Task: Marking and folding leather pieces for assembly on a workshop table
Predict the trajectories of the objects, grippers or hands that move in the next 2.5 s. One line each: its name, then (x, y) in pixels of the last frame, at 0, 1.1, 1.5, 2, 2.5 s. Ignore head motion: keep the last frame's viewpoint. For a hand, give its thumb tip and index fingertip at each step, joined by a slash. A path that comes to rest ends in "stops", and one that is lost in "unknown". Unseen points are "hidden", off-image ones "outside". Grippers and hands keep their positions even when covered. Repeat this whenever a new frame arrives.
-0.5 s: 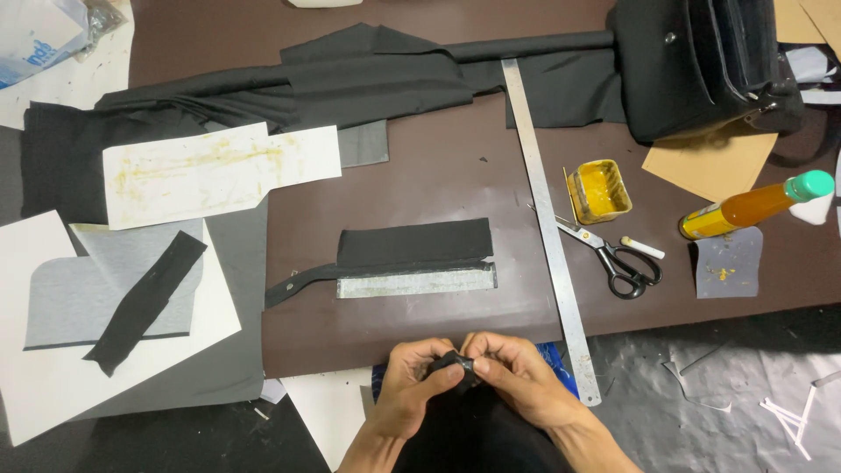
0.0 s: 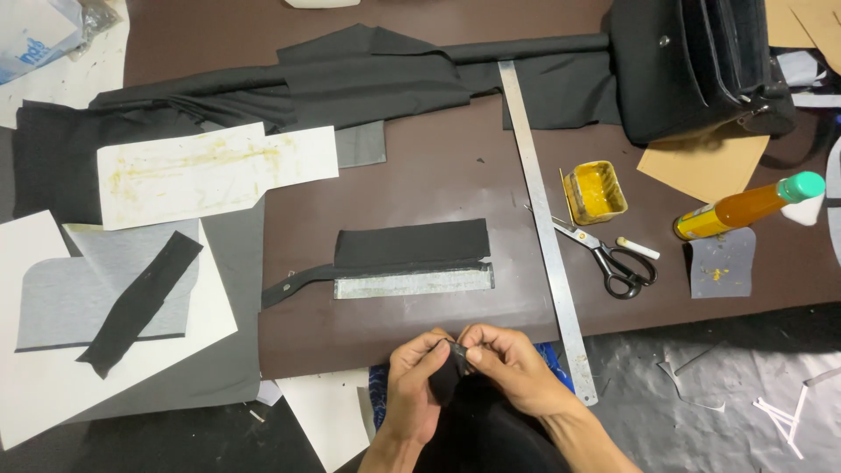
small black leather piece: (451, 368) (454, 354) (461, 362) (464, 354) (471, 343)
left hand: (449, 344)/(452, 362) (463, 346)/(457, 324) (468, 350)/(462, 326) (470, 347)/(461, 325) (473, 334)/(468, 318)
right hand: (466, 349)/(468, 363) (481, 342)/(475, 311) (483, 336)/(469, 305) (485, 338)/(472, 300) (485, 330)/(485, 302)

